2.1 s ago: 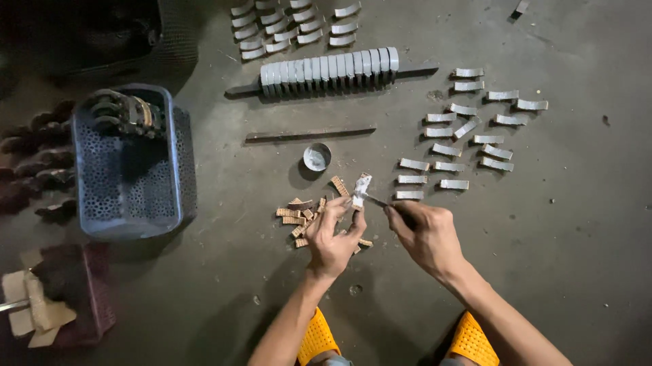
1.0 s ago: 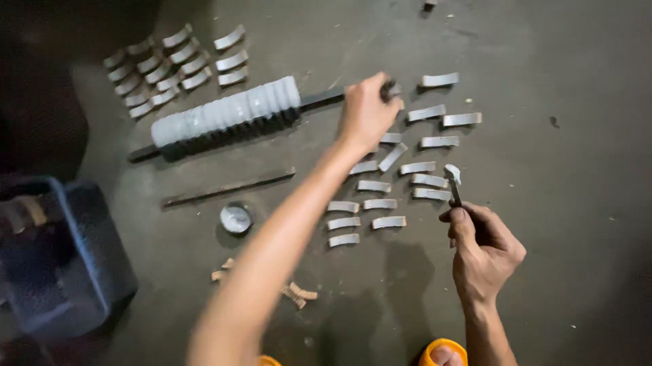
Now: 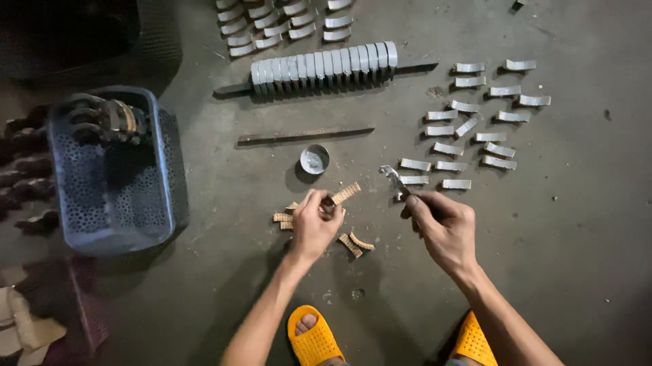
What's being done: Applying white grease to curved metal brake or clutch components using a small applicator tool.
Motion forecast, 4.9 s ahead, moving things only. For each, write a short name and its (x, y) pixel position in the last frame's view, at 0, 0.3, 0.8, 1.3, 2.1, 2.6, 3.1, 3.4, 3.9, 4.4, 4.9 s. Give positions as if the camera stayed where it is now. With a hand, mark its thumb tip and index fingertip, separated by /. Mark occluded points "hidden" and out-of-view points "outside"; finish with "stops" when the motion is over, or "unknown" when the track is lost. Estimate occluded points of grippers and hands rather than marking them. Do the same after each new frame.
thin metal grease applicator: (397, 183) (380, 201) (383, 209) (420, 179) (400, 176) (387, 200) (398, 194) (423, 182) (433, 186) (404, 192) (382, 204)
curved brake lining piece: (345, 193) (355, 199) (372, 205) (377, 210) (392, 217) (381, 208) (393, 205) (395, 152) (442, 40) (454, 41) (454, 41)
left hand: (339, 205)/(331, 197) (355, 219)/(346, 207) (366, 219)/(351, 218) (357, 218)/(352, 203) (376, 232)/(370, 222) (366, 220)/(357, 213) (375, 223)/(363, 224) (358, 176)/(348, 170) (416, 54)/(412, 46) (308, 189)/(302, 188) (322, 216)/(314, 203)
right hand: (410, 202)/(404, 197) (397, 216)/(391, 222) (405, 220)/(403, 215) (432, 199)/(427, 195) (412, 199)/(406, 194) (406, 214)/(399, 214) (412, 209)/(412, 201) (435, 200)/(432, 199) (442, 200)/(440, 197) (412, 204)/(415, 196) (393, 216)/(398, 205)

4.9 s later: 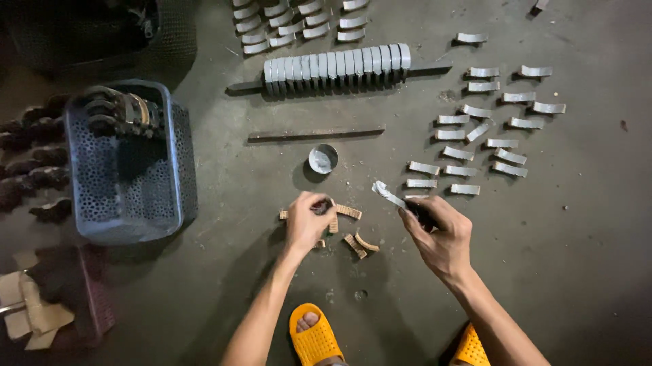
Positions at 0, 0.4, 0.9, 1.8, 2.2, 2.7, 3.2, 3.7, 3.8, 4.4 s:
thin metal grease applicator: (393, 199) (391, 201) (401, 203) (376, 193) (402, 175) (394, 198) (406, 198) (445, 186) (454, 181) (438, 180)
curved brake lining piece: (347, 211) (353, 198) (368, 206) (379, 237) (389, 216) (371, 203) (387, 204) (451, 64) (476, 42) (486, 59)
left hand: (333, 209)/(326, 196) (353, 216)/(340, 209) (366, 219)/(354, 217) (373, 217)/(384, 206) (373, 229)/(367, 220) (362, 218)/(353, 207) (371, 221)/(362, 209) (415, 83)/(410, 74) (446, 59)/(440, 54) (363, 158)/(339, 160)
right hand: (404, 211)/(409, 201) (407, 217)/(400, 220) (416, 218)/(414, 213) (394, 216)/(389, 203) (413, 197)/(409, 188) (412, 215)/(405, 215) (423, 209)/(421, 205) (452, 202)/(447, 201) (460, 197)/(454, 197) (450, 195)/(451, 191)

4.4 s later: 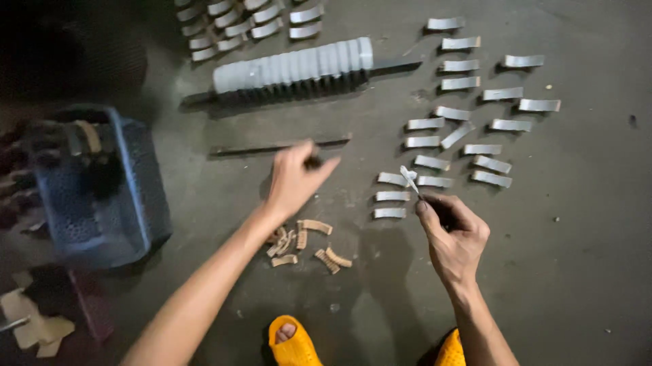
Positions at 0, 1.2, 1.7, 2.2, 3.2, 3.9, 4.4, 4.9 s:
thin metal grease applicator: (413, 185) (363, 217) (371, 217) (344, 215) (363, 217) (405, 203) (385, 212) (368, 221)
curved brake lining piece: (317, 227) (319, 231) (329, 240) (344, 272) (314, 239) (338, 201) (506, 25) (519, 51)
left hand: (335, 161)/(308, 165) (327, 248)/(313, 242) (333, 254)/(315, 252) (339, 239)/(351, 221) (324, 240)/(313, 233) (323, 201)/(315, 192) (485, 35)/(483, 26) (302, 199)/(290, 201)
right hand: (424, 203)/(426, 197) (384, 237)/(382, 237) (388, 234)/(389, 230) (364, 240)/(362, 223) (383, 237)/(380, 236) (414, 218)/(410, 216) (399, 227)/(400, 224) (379, 237)/(385, 228)

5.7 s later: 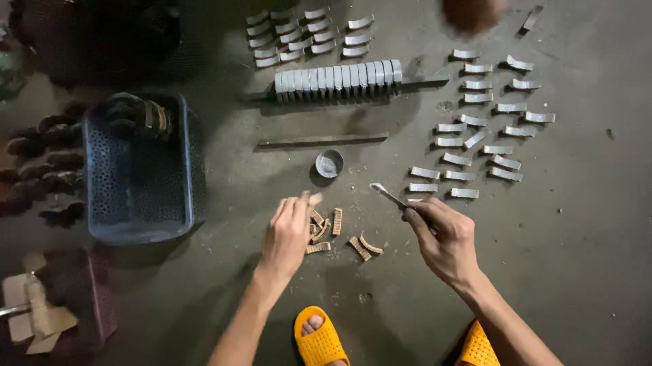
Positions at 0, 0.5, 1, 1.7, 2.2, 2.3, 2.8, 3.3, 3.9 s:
thin metal grease applicator: (391, 198) (381, 213) (395, 212) (373, 202) (400, 187) (389, 206) (403, 200) (402, 196) (403, 211)
curved brake lining piece: (313, 199) (376, 205) (383, 209) (386, 243) (381, 210) (376, 205) (377, 202) (394, 203) (440, 31)
left hand: (306, 213)/(307, 198) (372, 227)/(358, 223) (375, 228)/(360, 230) (377, 225)/(386, 211) (371, 231)/(363, 219) (369, 228)/(358, 215) (368, 222)/(356, 219) (377, 227)/(362, 226) (410, 47)/(404, 44)
right hand: (405, 216)/(406, 207) (397, 224)/(394, 236) (411, 224)/(412, 219) (393, 222)/(388, 209) (416, 207)/(408, 208) (406, 218)/(400, 223) (419, 216)/(417, 220) (419, 207)/(414, 211) (414, 226)/(408, 234)

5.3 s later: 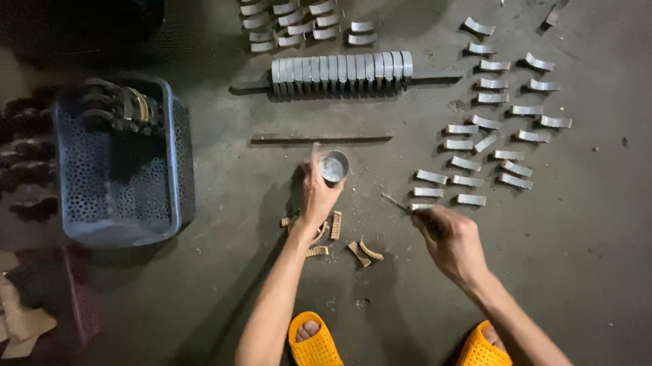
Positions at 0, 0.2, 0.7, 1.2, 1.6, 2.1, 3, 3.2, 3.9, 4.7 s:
thin metal grease applicator: (397, 203) (392, 192) (385, 211) (363, 183) (363, 186) (370, 200) (381, 205) (379, 203) (378, 209) (423, 179)
small round grease cup: (333, 167) (361, 184) (381, 206) (340, 165) stops
curved brake lining piece: (294, 217) (294, 217) (294, 217) (294, 217) (294, 217) (294, 217) (295, 202) (296, 197) (372, 208) (378, 216)
left hand: (345, 179)/(313, 145) (347, 196)/(357, 156) (356, 208)/(378, 179) (352, 178)/(317, 142) (284, 222)/(279, 206) (287, 229)/(282, 213) (280, 198)/(289, 181) (282, 196)/(287, 188) (369, 221)/(358, 213) (367, 225)/(357, 213)
right hand: (416, 221)/(415, 211) (413, 207)/(413, 199) (400, 216)/(398, 215) (377, 197)/(381, 187) (378, 198)/(385, 193) (382, 212)/(387, 198) (396, 218)/(392, 228) (394, 217)/(391, 227) (396, 219)/(393, 230) (437, 199)/(435, 194)

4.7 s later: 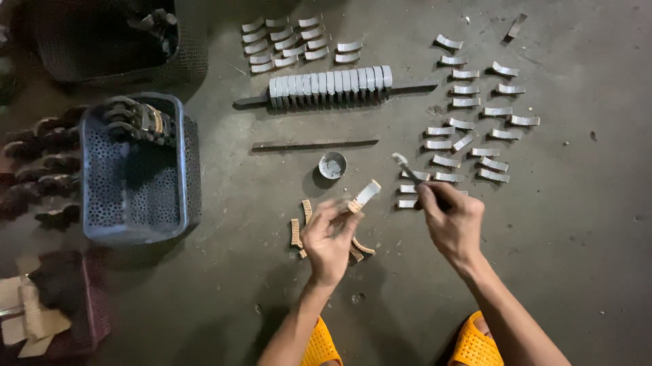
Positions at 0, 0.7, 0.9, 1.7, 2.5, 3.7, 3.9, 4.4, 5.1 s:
thin metal grease applicator: (410, 172) (393, 172) (396, 172) (382, 203) (379, 225) (374, 198) (368, 196) (368, 208) (405, 182)
curved brake lining piece: (365, 196) (383, 207) (373, 198) (369, 196) (492, 48) (485, 55) stops
curved brake lining piece: (307, 210) (307, 210) (307, 210) (307, 210) (307, 210) (307, 221) (316, 205) (346, 204) (353, 210)
left hand: (359, 215)/(350, 204) (375, 225)/(371, 212) (367, 218)/(359, 205) (363, 217)/(349, 217) (465, 59)/(458, 57) (298, 231)/(298, 219) (310, 220)/(306, 215) (348, 227)/(339, 221) (347, 226)/(339, 211)
right hand: (422, 189)/(421, 186) (398, 194)/(395, 189) (407, 191)/(400, 190) (394, 215)/(394, 211) (389, 234)/(393, 237) (383, 209)/(388, 200) (382, 207)/(380, 208) (386, 219)/(383, 225) (419, 200)/(414, 200)

